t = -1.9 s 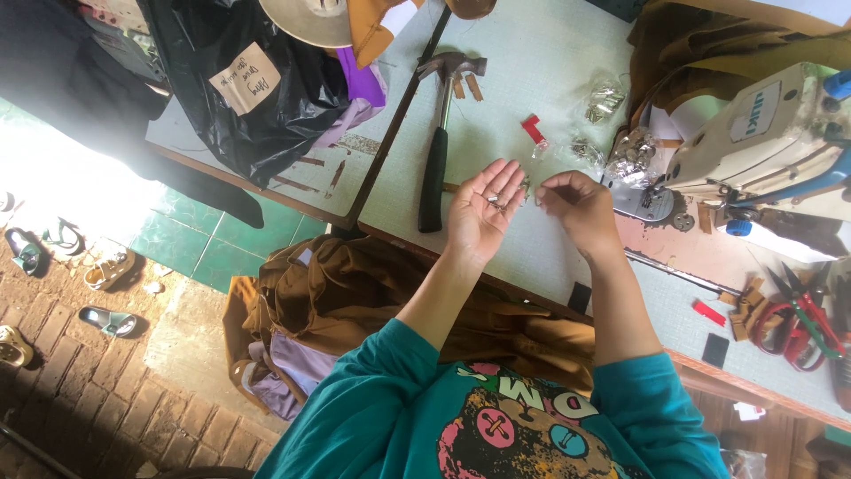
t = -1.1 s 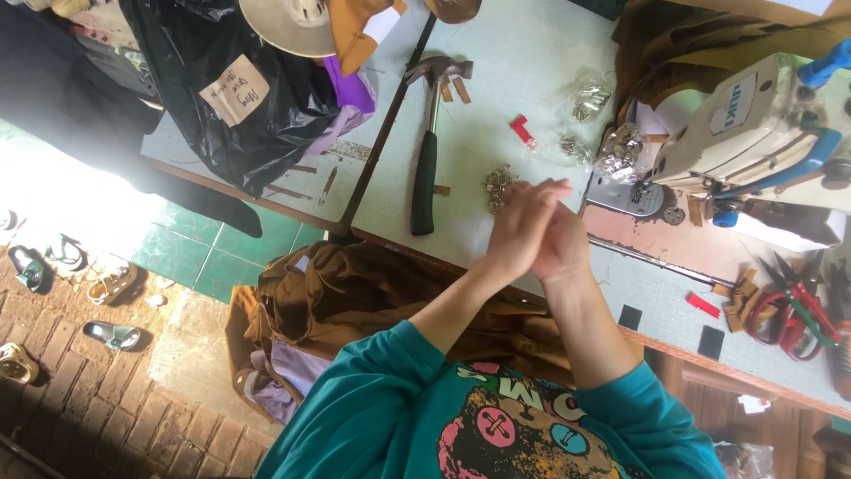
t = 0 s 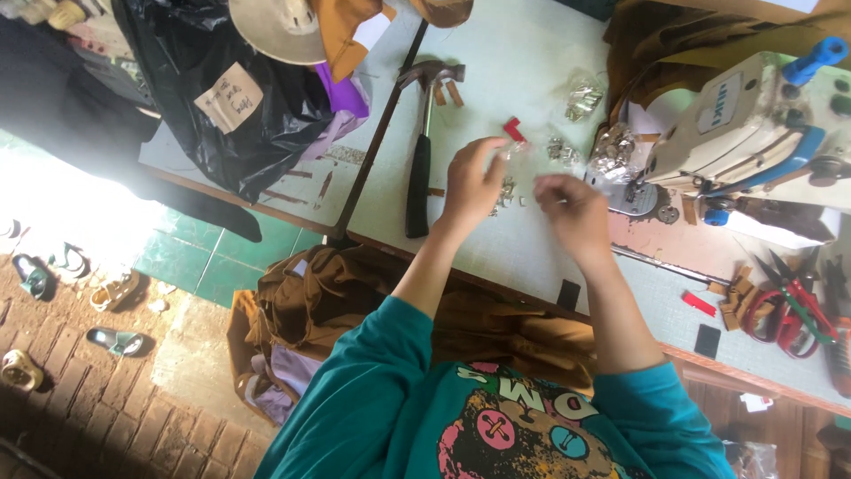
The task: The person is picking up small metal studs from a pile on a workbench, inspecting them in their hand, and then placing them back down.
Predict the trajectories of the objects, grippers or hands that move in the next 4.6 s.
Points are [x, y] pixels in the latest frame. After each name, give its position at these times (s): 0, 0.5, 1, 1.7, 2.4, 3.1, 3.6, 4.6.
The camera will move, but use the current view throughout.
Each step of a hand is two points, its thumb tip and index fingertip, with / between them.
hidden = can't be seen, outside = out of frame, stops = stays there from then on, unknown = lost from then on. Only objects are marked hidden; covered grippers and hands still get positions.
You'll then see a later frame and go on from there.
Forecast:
left hand: [502, 153]/[506, 141] [501, 183]/[494, 164] [545, 198]/[540, 186] [456, 175]/[493, 160] [459, 177]/[483, 159] [477, 185]/[488, 165] [477, 188]/[491, 166] [457, 179]/[492, 168]
right hand: [539, 188]/[535, 185] [531, 208]/[530, 205] [553, 208]/[554, 203] [498, 187]/[502, 182] [529, 204]/[526, 194] [523, 224]/[526, 215] [553, 203]/[554, 193] [534, 199]/[530, 194]

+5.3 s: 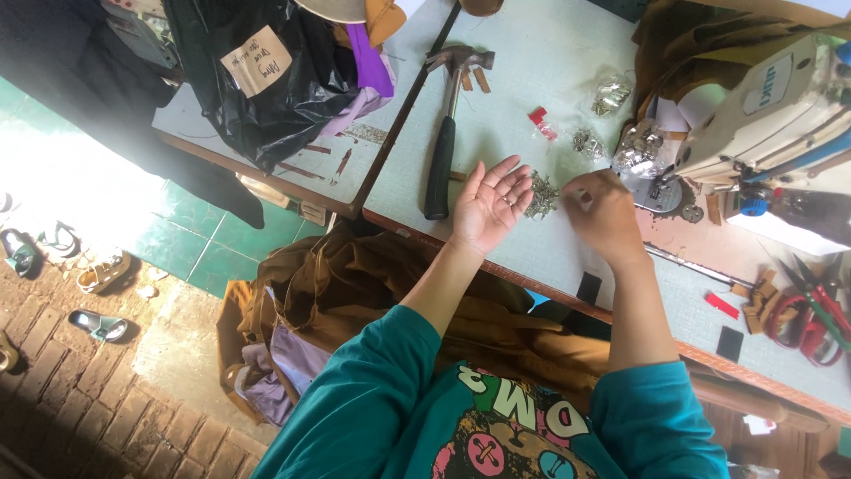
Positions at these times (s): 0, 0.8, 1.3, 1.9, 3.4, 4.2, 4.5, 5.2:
left hand: [478, 163]/[516, 157] [475, 161]/[514, 152] [472, 160]/[514, 151] [501, 170]/[518, 155] [473, 162]/[514, 151] [477, 159]/[515, 150] [508, 139]/[542, 124] [548, 126]/[545, 118]
right hand: [570, 194]/[564, 190] [557, 183]/[556, 179] [581, 195]/[572, 191] [559, 185]/[557, 183] [560, 185]/[554, 178] [526, 195]/[523, 189] [562, 162]/[559, 149] [601, 154]/[574, 152]

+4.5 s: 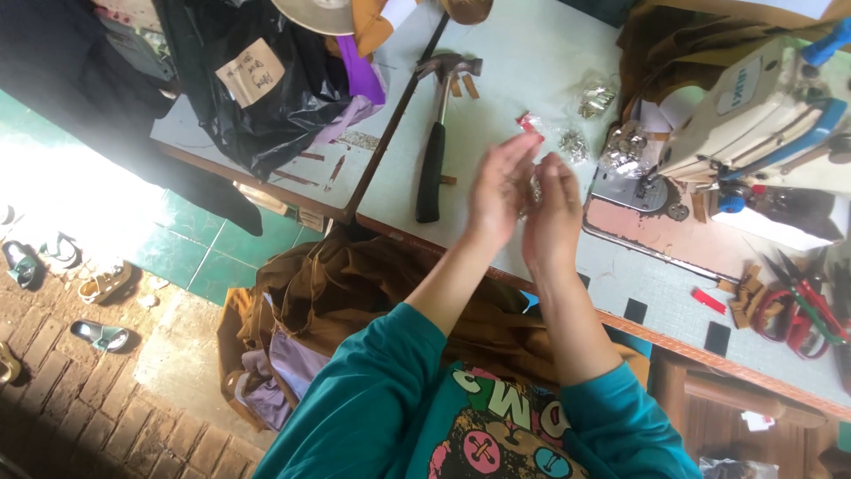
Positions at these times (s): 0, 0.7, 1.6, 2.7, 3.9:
left hand: [497, 145]/[530, 130] [538, 132]/[535, 125] [562, 143]/[561, 128] [501, 174]/[512, 162] [469, 163]/[502, 145]
right hand: [549, 167]/[546, 154] [589, 159]/[564, 157] [633, 121]/[598, 146] [531, 193]/[528, 185] [551, 170]/[545, 166]

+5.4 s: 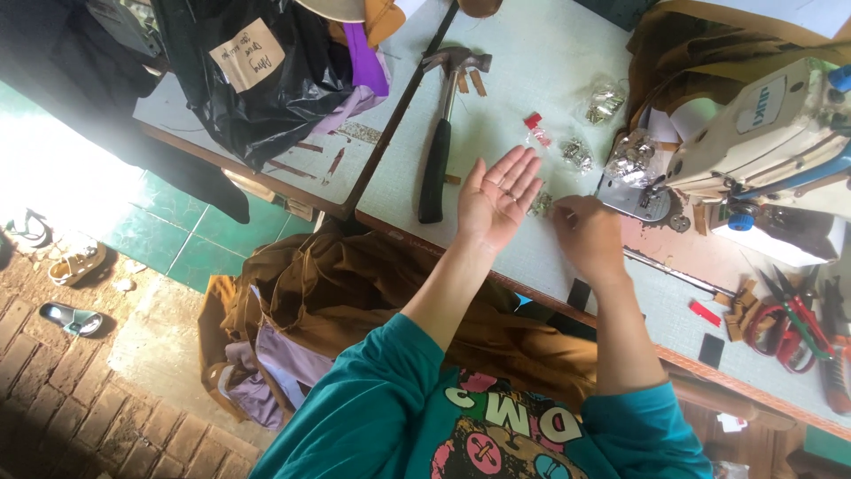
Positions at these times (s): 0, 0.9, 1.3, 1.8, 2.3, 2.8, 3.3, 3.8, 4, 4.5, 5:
left hand: [478, 161]/[518, 147] [479, 158]/[522, 147] [478, 158]/[527, 147] [471, 162]/[515, 152] [485, 166]/[525, 157] [497, 168]/[536, 159] [612, 223]/[616, 212] [561, 133]/[557, 156] [563, 129]/[559, 165] [571, 131]/[566, 169] [537, 153]/[533, 151]
right hand: [559, 209]/[555, 204] [556, 200]/[552, 195] [554, 200]/[550, 195] [555, 197]/[553, 195] [562, 188]/[561, 182] [551, 188]/[550, 178] [580, 188]/[562, 177] [599, 176]/[572, 166] [616, 156]/[579, 154] [665, 129]/[612, 154] [560, 201]/[556, 197]

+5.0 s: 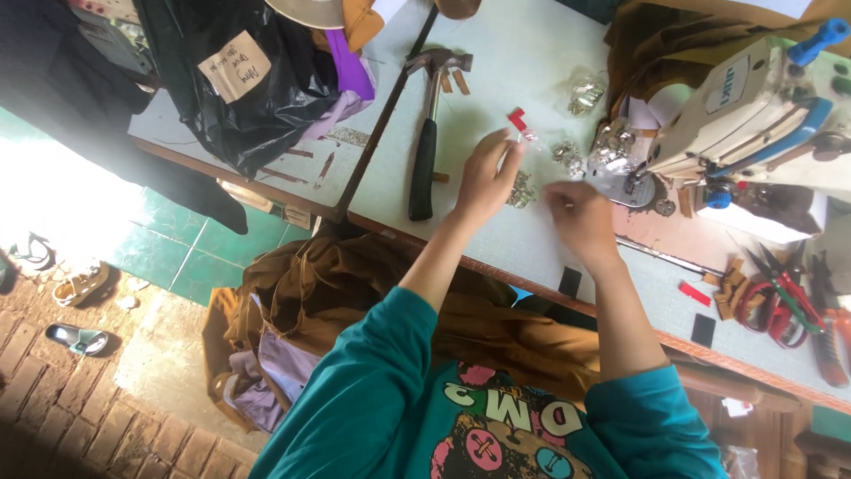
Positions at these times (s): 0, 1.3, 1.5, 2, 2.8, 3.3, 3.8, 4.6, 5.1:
left hand: [521, 145]/[518, 144] [531, 191]/[525, 170] [533, 191]/[527, 170] [532, 191]/[527, 170] [532, 198]/[537, 192] [529, 197]/[532, 195] [518, 185]/[524, 184] [482, 163]/[497, 150] [455, 158]/[487, 144]
right hand: [548, 192]/[544, 189] [576, 203]/[562, 198] [564, 204]/[554, 202] [563, 199]/[561, 200] [543, 199]/[538, 200] [536, 199]/[535, 199] [573, 202]/[568, 203] [536, 200]/[527, 196] [522, 190]/[517, 183]

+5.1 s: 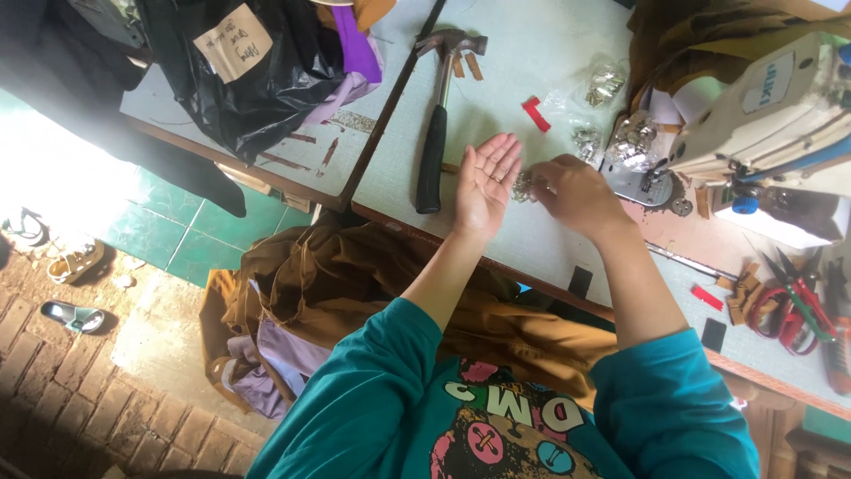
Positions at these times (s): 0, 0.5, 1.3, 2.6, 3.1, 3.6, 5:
left hand: [466, 147]/[500, 132] [457, 148]/[497, 129] [460, 147]/[498, 129] [431, 147]/[480, 126] [434, 146]/[486, 127] stops
right hand: [536, 183]/[531, 175] [535, 182]/[518, 172] [534, 180]/[526, 174] [516, 214]/[508, 210] [526, 181]/[522, 185] [519, 197]/[512, 196] [527, 163]/[523, 163]

